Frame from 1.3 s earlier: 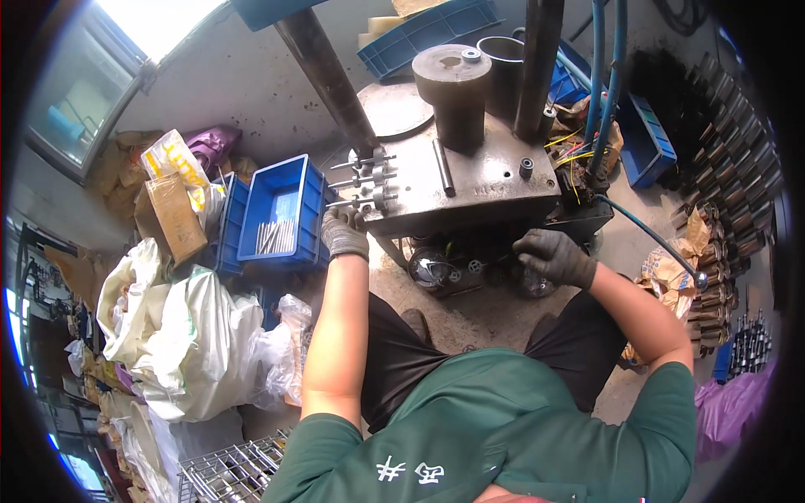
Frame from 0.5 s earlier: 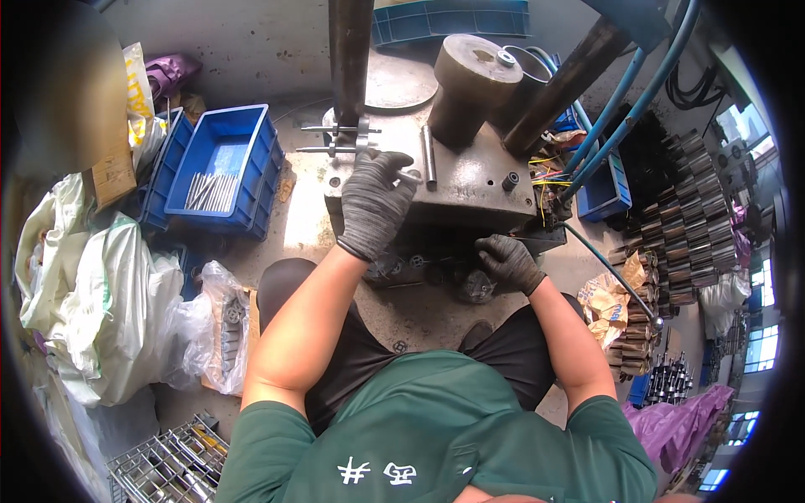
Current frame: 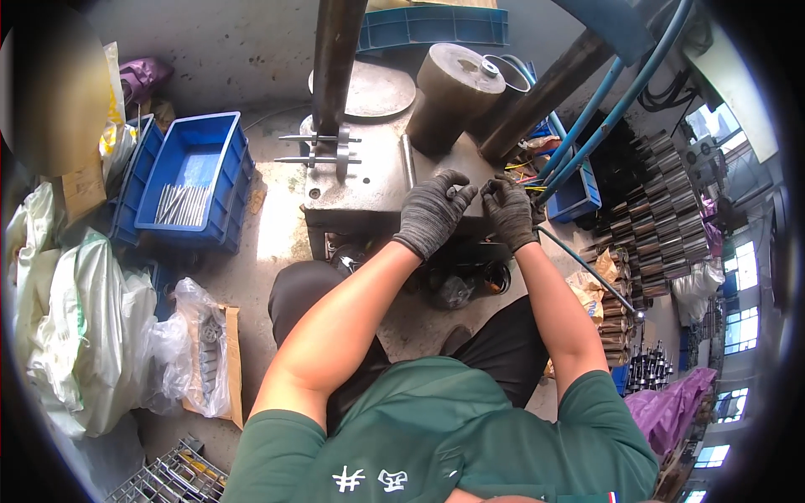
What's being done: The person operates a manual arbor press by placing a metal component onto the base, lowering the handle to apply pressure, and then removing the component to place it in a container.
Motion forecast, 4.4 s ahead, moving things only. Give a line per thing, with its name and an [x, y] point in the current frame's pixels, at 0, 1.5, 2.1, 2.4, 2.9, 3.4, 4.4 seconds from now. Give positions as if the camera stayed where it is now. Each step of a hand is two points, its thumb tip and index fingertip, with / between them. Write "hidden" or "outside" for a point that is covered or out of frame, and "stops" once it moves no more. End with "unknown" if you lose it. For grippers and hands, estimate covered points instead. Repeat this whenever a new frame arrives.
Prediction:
steel shaft with spoked disc: [455, 192] [444, 175] [425, 147] [463, 22] [470, 27] [476, 32] [468, 26]
blue lever with ball knob: [591, 268] [591, 268] [591, 268] [591, 268] [591, 268] [591, 268] [576, 274]
small dark metal bushing: [492, 187] [526, 62] stops
left hand: [470, 190]/[460, 183] [442, 193]/[438, 180] [456, 175]/[443, 149] [476, 51]/[475, 27] [482, 61]/[483, 40] [492, 55]/[487, 28] [483, 48]/[479, 30]
right hand: [489, 195]/[493, 184] [492, 98]/[503, 83] [439, 273]/[437, 264] [431, 271]/[427, 262] [435, 280]/[426, 260] [522, 312]/[521, 280] [582, 322]/[581, 310]

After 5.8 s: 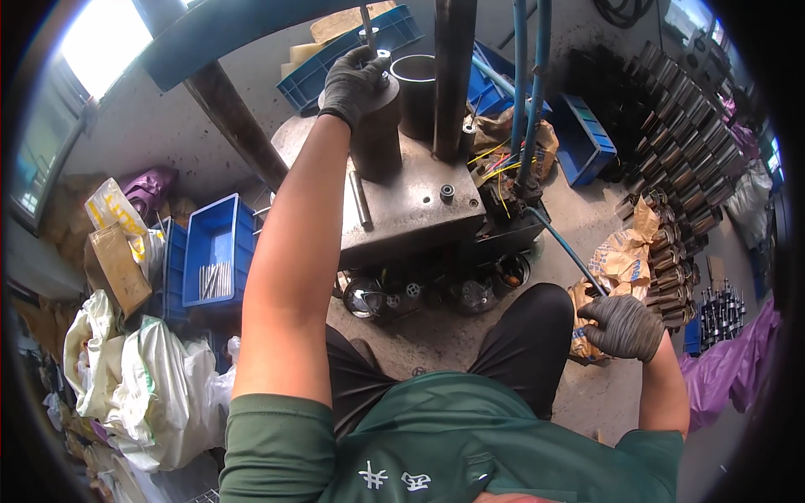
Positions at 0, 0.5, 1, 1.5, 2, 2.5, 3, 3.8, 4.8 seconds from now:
steel shaft with spoked disc: [370, 38] [370, 42] [369, 42] [371, 43] [373, 41] [373, 44] [383, 84] [551, 306] [599, 464]
blue lever with ball knob: [574, 255] [570, 253] [571, 248] [571, 251] [573, 244] [584, 173] [581, 188] [597, 249] [597, 249]
left hand: [389, 59]/[383, 52] [388, 58]/[388, 56] [387, 59]/[385, 55] [388, 57]/[387, 54] [389, 58]/[388, 53] [390, 61]/[387, 55] [405, 118]/[399, 96] [462, 309]/[470, 273] [415, 300]/[429, 286]
right hand: [588, 333]/[585, 316] [585, 328]/[583, 313] [593, 313]/[587, 295] [591, 325]/[586, 315] [600, 298]/[593, 282] [601, 81]/[604, 68] [599, 120]/[607, 104] [535, 340]/[537, 314] [598, 468]/[598, 468]

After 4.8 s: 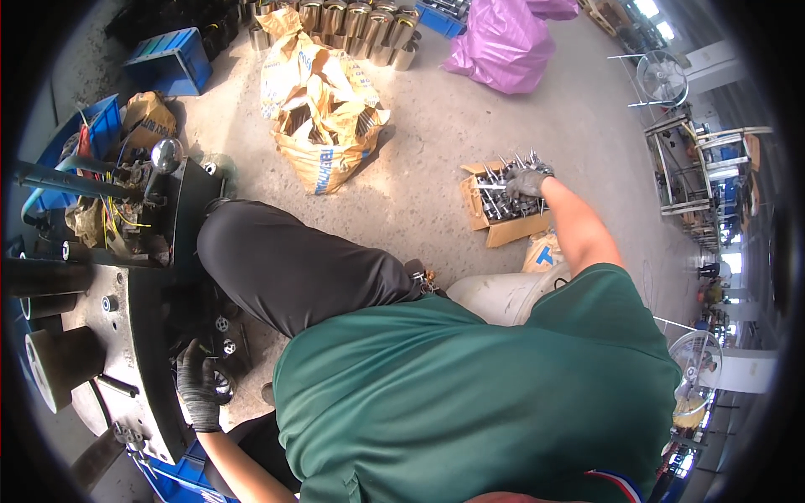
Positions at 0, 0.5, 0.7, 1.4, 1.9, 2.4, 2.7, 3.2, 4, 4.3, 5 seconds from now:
steel shaft with spoked disc: hidden hidden hidden hidden [145, 441] [139, 436] [134, 427] [124, 411] [128, 397] [131, 402] hidden
small dark metal bushing: [108, 303] [108, 303] [108, 303] [108, 303] [108, 303] [108, 304] [110, 295] [51, 308] hidden hidden hidden
left hand: [208, 362]/[198, 342] [218, 372]/[210, 356] [220, 374]/[213, 361] [228, 367]/[216, 355] [152, 460]/[151, 452] [135, 444]/[136, 442] [119, 434]/[116, 431] [120, 399]/[120, 395] [137, 395]/[135, 395] [140, 392]/[137, 393] [77, 401]/[61, 408]
right hand: [507, 190]/[507, 189] [485, 230]/[482, 233] [484, 229]/[481, 232] [455, 208]/[457, 209] [249, 192]/[231, 192] [113, 295]/[103, 284] [115, 291]/[112, 282] [56, 297]/[51, 292] [33, 328]/[27, 316] [41, 327]/[32, 314] [199, 359]/[200, 342]

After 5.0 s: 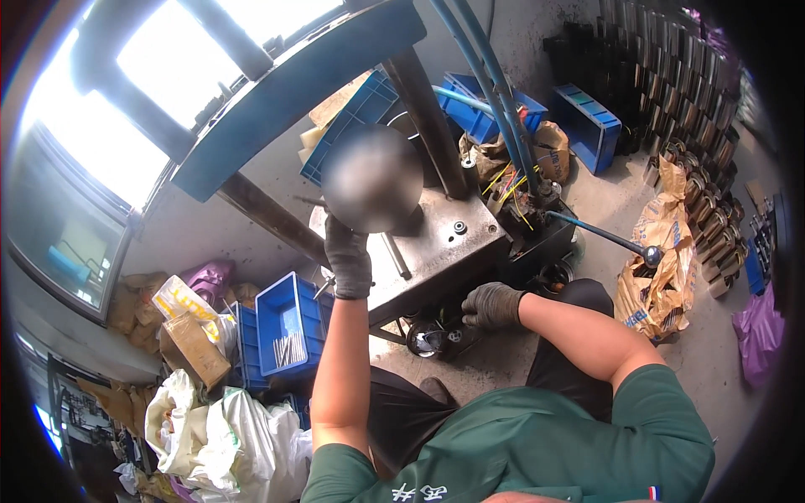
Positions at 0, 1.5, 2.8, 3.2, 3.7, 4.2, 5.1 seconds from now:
steel shaft with spoked disc: [322, 205] [357, 118] stops
blue lever with ball knob: [601, 231] [594, 235] [586, 237] [576, 181] [590, 250] [589, 246] [579, 234]
left hand: [368, 218]/[347, 198] [379, 130]/[361, 113] [368, 134]/[364, 123] stops
right hand: [464, 322]/[474, 316] [618, 282]/[615, 265] [615, 270]/[612, 253] [574, 117]/[570, 98] [618, 320]/[625, 309] [620, 312]/[621, 299] [617, 272]/[612, 258]

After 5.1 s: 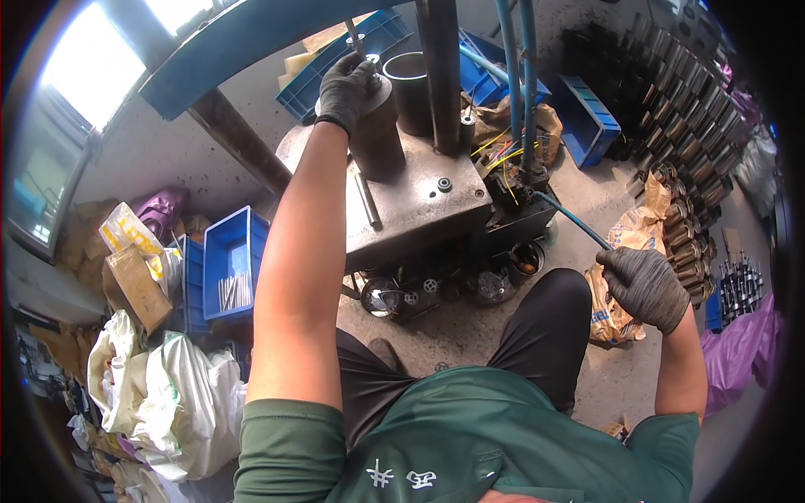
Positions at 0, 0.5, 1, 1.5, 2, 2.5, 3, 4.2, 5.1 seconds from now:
steel shaft with spoked disc: [356, 44] [362, 43] [379, 73] [559, 276] [647, 374] [644, 475] hidden hidden hidden
steel shaft with spoked disc: hidden hidden hidden hidden hidden hidden [290, 205] [309, 210] [314, 202]
blue lever with ball knob: [580, 223] [582, 155] [588, 170] [613, 233] stops
small dark metal bushing: [444, 184] [444, 184] [444, 184] [444, 184] [444, 184] [444, 184] [444, 184] [421, 131] [380, 85]
left hand: [372, 61]/[371, 54] [379, 60]/[375, 54] [397, 99]/[389, 79] [564, 310]/[580, 259] [377, 188]/[374, 165] [289, 228]/[279, 212] [270, 219]/[277, 211] [314, 200]/[310, 197] [325, 208]/[323, 202]
right hand: [610, 272]/[607, 257] [588, 57]/[591, 49] [582, 88]/[592, 81] [622, 290]/[621, 260] [651, 377]/[647, 376] [649, 466]/[644, 476] [623, 317]/[624, 308] [427, 130]/[430, 124] [382, 83]/[386, 71]

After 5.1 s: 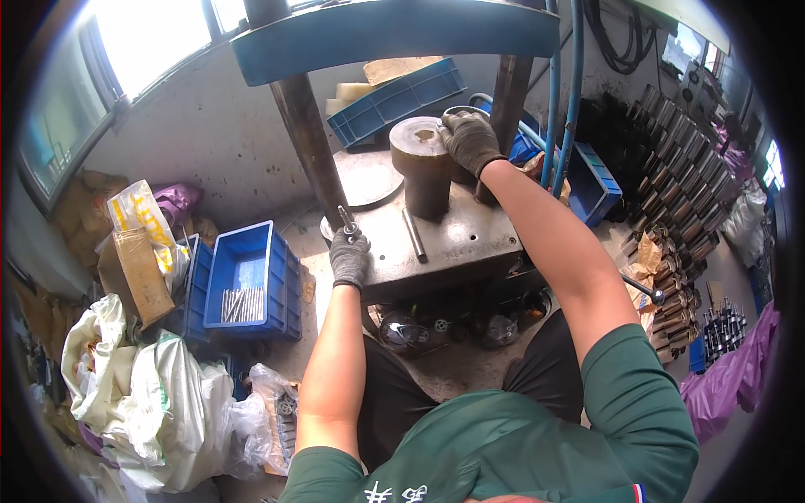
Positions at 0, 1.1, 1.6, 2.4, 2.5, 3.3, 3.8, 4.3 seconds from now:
steel shaft with spoked disc: [350, 228] [408, 95] [422, 94] stops
blue lever with ball knob: [631, 282] [610, 265] [613, 268] [600, 286] [599, 286] [608, 280] [621, 223] [599, 282]
small dark metal bushing: [444, 130] [519, 113] stops
left hand: [362, 235]/[359, 229] [431, 113]/[418, 94] [441, 111]/[431, 95] [439, 109]/[429, 88] [437, 109]/[426, 88] [444, 112]/[436, 94] [440, 104]/[436, 97] [438, 106]/[438, 101]
right hand: [444, 128]/[446, 118] [618, 304]/[609, 283] [617, 313]/[612, 295] [609, 348]/[612, 342] [608, 350]/[613, 344] [615, 336]/[612, 320] [629, 177]/[632, 157] [609, 345]/[611, 334]

